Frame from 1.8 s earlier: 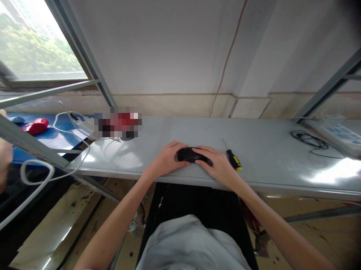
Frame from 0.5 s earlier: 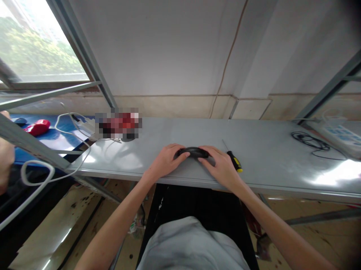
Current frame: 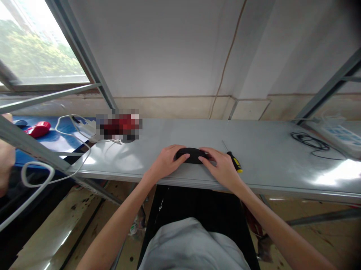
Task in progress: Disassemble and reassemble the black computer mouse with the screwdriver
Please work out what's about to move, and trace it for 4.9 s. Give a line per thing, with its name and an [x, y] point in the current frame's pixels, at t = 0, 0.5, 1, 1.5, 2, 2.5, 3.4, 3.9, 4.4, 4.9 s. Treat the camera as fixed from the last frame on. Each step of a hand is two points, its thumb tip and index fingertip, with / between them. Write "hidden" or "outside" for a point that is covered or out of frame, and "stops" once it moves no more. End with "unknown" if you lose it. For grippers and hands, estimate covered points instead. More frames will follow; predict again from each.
black computer mouse: [192, 155] [192, 156] [191, 157] [190, 156] [191, 156] [191, 156] [191, 157] [196, 156] [202, 155] [201, 157]
black and yellow screwdriver: [234, 160] [234, 160] [234, 160] [234, 160] [234, 160] [234, 160] [234, 160] [231, 156] [247, 137] [247, 136]
left hand: [189, 154]/[189, 150] [190, 161]/[190, 147] [191, 166]/[190, 150] [186, 159]/[188, 146] [184, 161]/[187, 146] [189, 165]/[189, 148] [191, 165]/[193, 149] [202, 163]/[201, 149] [210, 160]/[210, 148] [208, 161]/[209, 149]
right hand: [201, 157]/[198, 150] [203, 155]/[199, 150] [197, 162]/[197, 152] [197, 161]/[197, 151] [198, 160]/[197, 150] [198, 160]/[197, 149] [221, 149]/[219, 143] [230, 157]/[227, 150] [239, 137]/[245, 129] [236, 138]/[240, 128]

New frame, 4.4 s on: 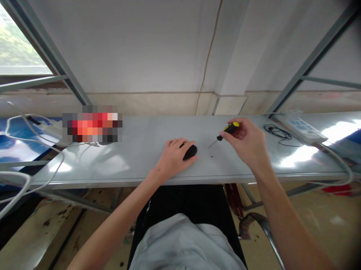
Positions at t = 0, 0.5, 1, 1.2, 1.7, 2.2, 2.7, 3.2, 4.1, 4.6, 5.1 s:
black and yellow screwdriver: [227, 132] [226, 131] [221, 126] [210, 127] [204, 131] [208, 130] [207, 129] [208, 129] [209, 129] [211, 135] hidden
left hand: [196, 156]/[195, 144] [193, 157]/[194, 145] [193, 152]/[190, 145] [190, 149]/[186, 146] [186, 147]/[185, 148] [183, 147]/[186, 148] [183, 148]/[184, 149] [184, 147]/[185, 147] [187, 148]/[188, 145] [190, 157]/[185, 145] [186, 156]/[181, 144]
right hand: [221, 132]/[226, 124] [218, 133]/[221, 123] [216, 128]/[225, 114] [210, 128]/[218, 116] [206, 131]/[214, 118] [208, 131]/[215, 120] [207, 131]/[213, 121] [208, 131]/[214, 120] [209, 131]/[214, 119] [207, 137]/[211, 122] [203, 142]/[204, 129]

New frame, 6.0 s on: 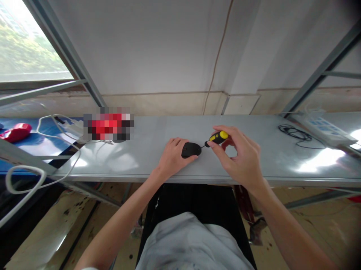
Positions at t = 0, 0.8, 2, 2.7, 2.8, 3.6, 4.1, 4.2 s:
right hand: [210, 141]/[211, 130] [211, 143]/[207, 135] [217, 142]/[210, 136] [214, 143]/[210, 137] [215, 142]/[210, 136] [217, 141]/[214, 130] stops

